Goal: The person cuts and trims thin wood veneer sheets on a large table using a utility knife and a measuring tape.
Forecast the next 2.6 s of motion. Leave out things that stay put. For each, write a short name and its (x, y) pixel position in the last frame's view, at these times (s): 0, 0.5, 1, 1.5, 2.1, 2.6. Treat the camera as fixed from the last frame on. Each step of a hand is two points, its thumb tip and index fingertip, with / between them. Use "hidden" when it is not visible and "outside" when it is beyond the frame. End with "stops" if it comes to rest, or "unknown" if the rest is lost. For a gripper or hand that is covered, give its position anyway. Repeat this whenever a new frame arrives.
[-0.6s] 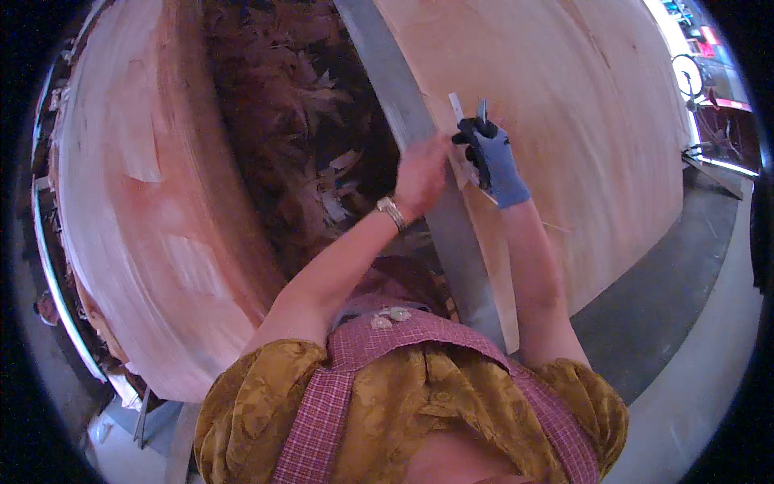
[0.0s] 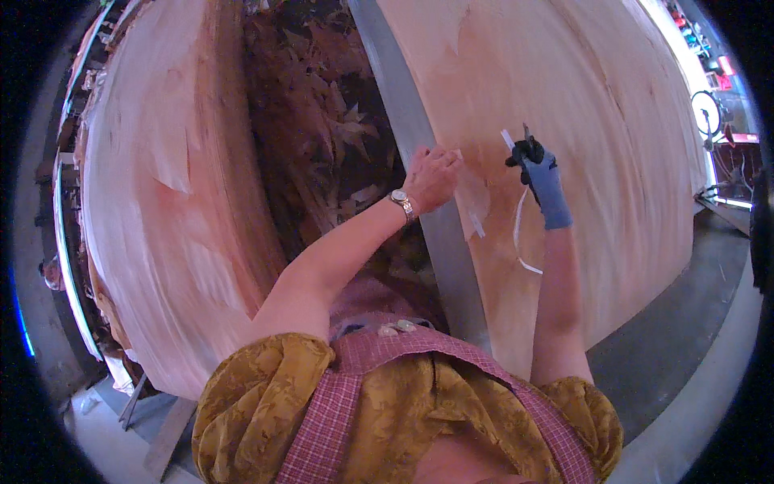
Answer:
utility knife: (527, 137) (459, 78) (508, 53) (649, 329) (630, 346) (526, 239)
long white tape strip: (518, 218) (456, 122) (494, 93) (588, 276) (579, 352) (561, 310)
left hand: (451, 178)/(461, 160) (423, 94)/(431, 75) (452, 88)/(456, 68) (479, 126)/(482, 99) (487, 178)/(511, 173) (475, 174)/(504, 170)
right hand: (517, 149)/(512, 149) (443, 82)/(443, 88) (492, 62)/(490, 63) (649, 332)/(648, 323) (623, 359)/(633, 347) (527, 249)/(531, 244)

